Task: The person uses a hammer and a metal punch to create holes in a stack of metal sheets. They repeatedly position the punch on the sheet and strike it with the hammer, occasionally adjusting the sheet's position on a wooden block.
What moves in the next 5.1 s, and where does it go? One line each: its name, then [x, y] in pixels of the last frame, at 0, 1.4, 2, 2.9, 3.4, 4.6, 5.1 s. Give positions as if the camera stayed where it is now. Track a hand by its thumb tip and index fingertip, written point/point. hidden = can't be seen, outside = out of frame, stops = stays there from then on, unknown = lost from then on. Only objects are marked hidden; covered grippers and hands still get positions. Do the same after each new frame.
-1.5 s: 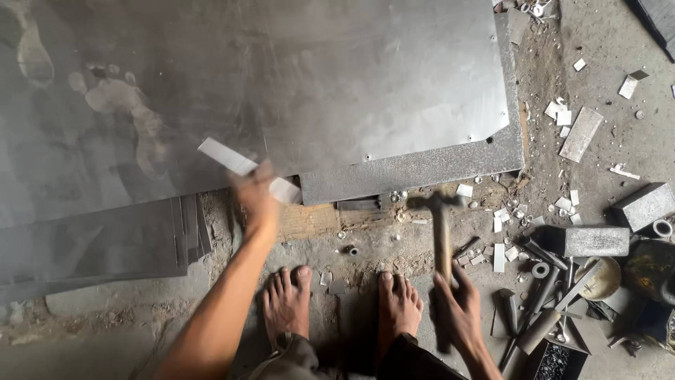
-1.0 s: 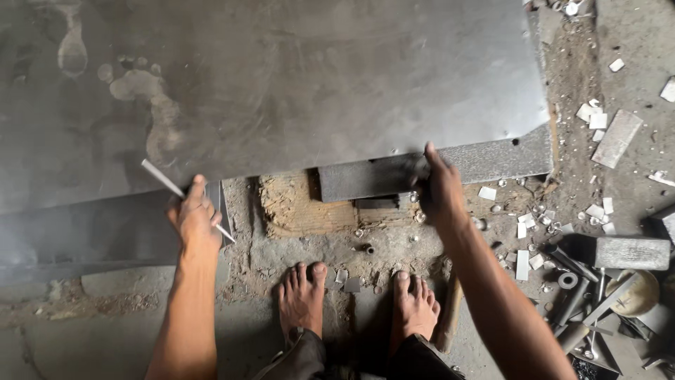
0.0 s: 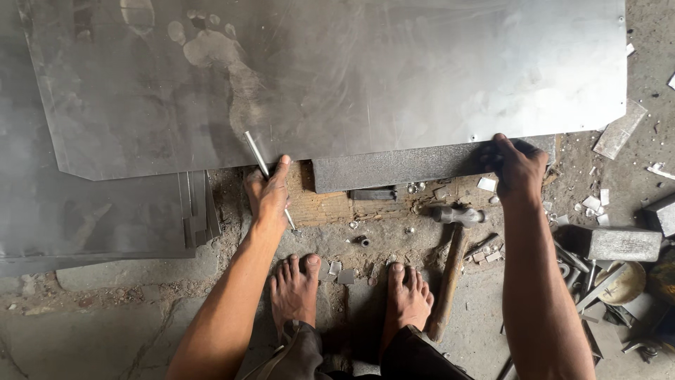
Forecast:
ball-peen hammer with wooden handle: [454, 259] [471, 278] hidden hidden [456, 262] [438, 238] [425, 241]
slim pointed metal punch: [269, 179] [313, 138] [385, 149] [413, 92] [341, 99] [175, 195] [256, 202]
large metal sheet with clipped corners and footprints: [332, 76] [335, 81] [338, 81] [342, 71] [342, 71] [333, 76] [357, 75]
left hand: [287, 158]/[281, 174] [322, 136]/[313, 129] [362, 147]/[396, 136] [396, 118]/[400, 113] [356, 105]/[348, 82] [194, 170]/[190, 184] [277, 181]/[271, 194]
right hand: [498, 136]/[496, 140] [450, 299]/[463, 269] [527, 285]/[557, 234] [493, 276]/[530, 237] [424, 226]/[445, 194] [435, 252]/[453, 227] [434, 251]/[454, 230]

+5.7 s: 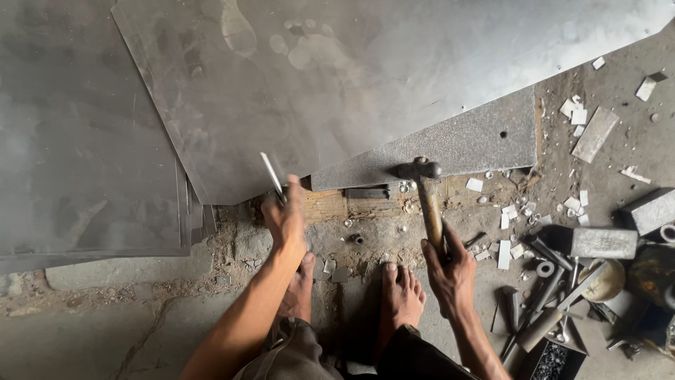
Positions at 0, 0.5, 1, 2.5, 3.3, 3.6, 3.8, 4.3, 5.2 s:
ball-peen hammer with wooden handle: [430, 211] [442, 231] [629, 242] [423, 192] [430, 221] [431, 222] [431, 224] [430, 225] [641, 271]
slim pointed metal punch: [280, 190] [312, 131] [393, 143] [345, 111] [186, 186] [194, 153] [270, 135] [291, 123] [365, 131]
large metal sheet with clipped corners and footprints: [364, 72] [365, 71] [363, 69] [371, 70] [362, 75] [371, 64] [394, 49] stops
left hand: [293, 172]/[288, 185] [324, 130]/[313, 121] [362, 144]/[398, 133] [354, 122]/[350, 115] [201, 193]/[197, 193] [225, 161]/[214, 160] [291, 145]/[282, 143] [310, 132]/[296, 133] [353, 136]/[366, 135]
right hand: [427, 242]/[444, 221] [439, 265]/[455, 239] [510, 271]/[523, 264] [424, 222]/[444, 188] [427, 252]/[441, 231] [426, 253]/[440, 235] [426, 254]/[442, 235] [427, 254]/[440, 235] [549, 324]/[584, 286]

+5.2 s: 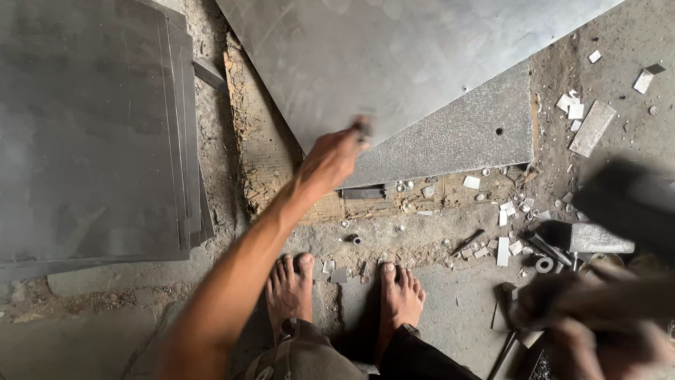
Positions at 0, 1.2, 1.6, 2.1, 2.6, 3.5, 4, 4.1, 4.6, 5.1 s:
ball-peen hammer with wooden handle: [633, 259] [490, 224] [359, 178] [380, 200] [451, 261] stops
slim pointed metal punch: [362, 130] [395, 159] [287, 128] [286, 124] [248, 98] [259, 190] [195, 107] [189, 97] [180, 86] [307, 114]
large metal sheet with clipped corners and footprints: [390, 47] [398, 30] [398, 30] [398, 30] [406, 26] [383, 41] outside outside [294, 0] [289, 8]
left hand: [350, 135]/[363, 133] [371, 159]/[361, 166] [305, 131]/[301, 127] [304, 132]/[298, 119] [273, 114]/[253, 109] [280, 173]/[266, 183] [207, 82]/[201, 102] [204, 76]/[199, 95] [187, 74]/[209, 94] [310, 107]/[299, 97]
right hand: [545, 314]/[578, 276] [477, 274]/[503, 238] [382, 212]/[389, 184] [388, 227]/[401, 204] [448, 259]/[455, 247] [450, 201]/[445, 207] [407, 129]/[407, 128] [399, 126]/[400, 126] [386, 124]/[391, 125] [437, 275]/[456, 259]

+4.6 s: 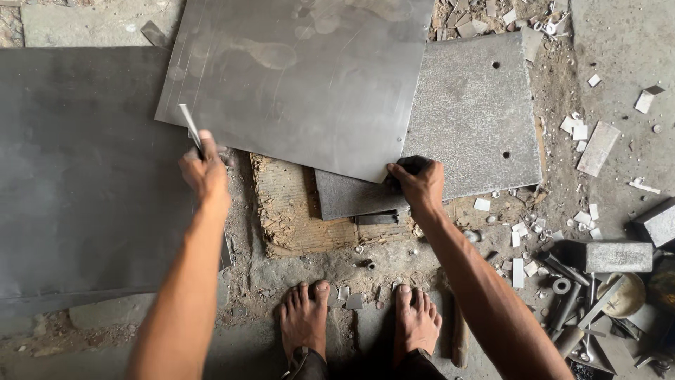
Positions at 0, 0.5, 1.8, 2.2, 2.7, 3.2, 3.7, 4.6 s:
ball-peen hammer with wooden handle: [459, 311] [459, 311] [461, 228] [503, 257] [430, 208] [444, 240] [451, 252] [452, 253]
slim pointed metal punch: [197, 140] [315, 163] [385, 174] [399, 213] [359, 146] [279, 164] [233, 177] [311, 174]
large metal sheet with clipped corners and footprints: [301, 63] [296, 72] [306, 70] [315, 79] [315, 79] [315, 79] [322, 82] [350, 92]
left hand: [203, 131]/[223, 146] [318, 157]/[307, 147] [376, 176]/[394, 158] [405, 194]/[418, 184] [368, 151]/[364, 142] [299, 166]/[286, 159] [253, 161]/[251, 169] [315, 170]/[307, 162]
right hand: [391, 166]/[395, 166] [449, 311]/[467, 295] [495, 300]/[506, 253] [498, 316]/[523, 279] [440, 250]/[452, 223] [447, 279]/[460, 262] [452, 293]/[466, 275] [450, 293]/[468, 275]

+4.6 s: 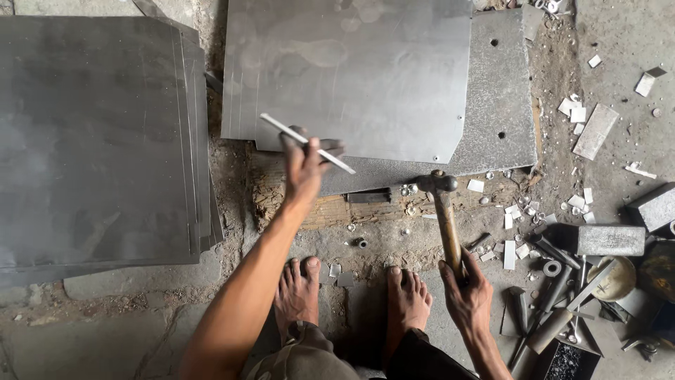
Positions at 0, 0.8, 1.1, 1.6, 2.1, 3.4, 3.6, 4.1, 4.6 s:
ball-peen hammer with wooden handle: [447, 227] [609, 324] [449, 216] [498, 228] [418, 192] [376, 195] [394, 208] [419, 224] [423, 224]
slim pointed metal punch: [308, 144] [395, 154] [375, 160] [430, 153] [348, 112] [299, 138] [303, 136] [296, 134] [303, 138]
large metal sheet with clipped corners and footprints: [348, 58] [344, 58] [341, 61] [359, 55] [359, 55] [408, 66] [407, 65] [403, 65] [410, 66]
left hand: [312, 138]/[304, 131] [378, 152]/[402, 134] [363, 154]/[389, 147] [399, 151]/[427, 135] [351, 124]/[348, 107] [318, 148]/[293, 146] [315, 147]/[302, 149] [305, 141]/[293, 148] [311, 146]/[297, 157]
right hand: [444, 266]/[461, 249] [520, 307]/[554, 260] [466, 270]/[483, 235] [491, 286]/[512, 257] [430, 237]/[445, 207] [390, 228]/[400, 201] [407, 247]/[418, 224] [425, 268]/[440, 247] [426, 263]/[442, 244]

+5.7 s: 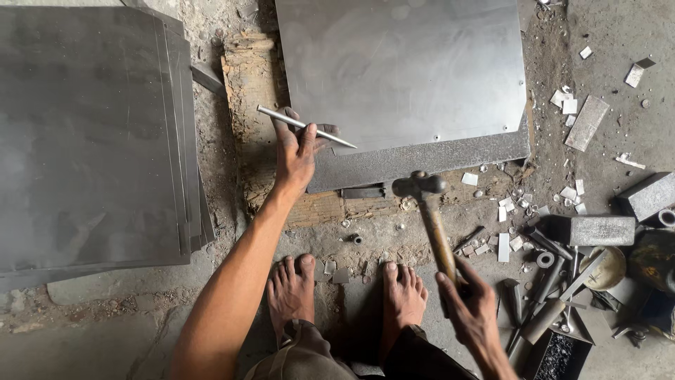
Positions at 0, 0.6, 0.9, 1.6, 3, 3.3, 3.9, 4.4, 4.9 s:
ball-peen hammer with wooden handle: [436, 232] [482, 199] [658, 264] [484, 209] [448, 242] [436, 300] [440, 290] [444, 203] [460, 216]
slim pointed metal punch: [306, 127] [390, 141] [380, 140] [378, 147] [252, 111] [265, 117] [265, 135] [265, 137] [269, 139]
large metal sheet with clipped corners and footprints: [403, 55] [411, 46] [409, 42] [395, 35] [393, 33] [390, 35] [387, 51] stops
left hand: [313, 127]/[292, 103] [375, 139]/[399, 132] [363, 142]/[380, 143] [354, 148]/[370, 137] [261, 120]/[259, 108] [281, 125]/[275, 129] [276, 143]/[273, 153] [278, 145]/[273, 156] [283, 143]/[273, 157]
right hand: [440, 278]/[458, 254] [495, 265]/[511, 259] [556, 299]/[587, 267] [486, 268]/[507, 234] [446, 284]/[441, 276] [438, 326]/[444, 321] [430, 307]/[447, 288] [443, 219]/[456, 190] [453, 232]/[469, 201]

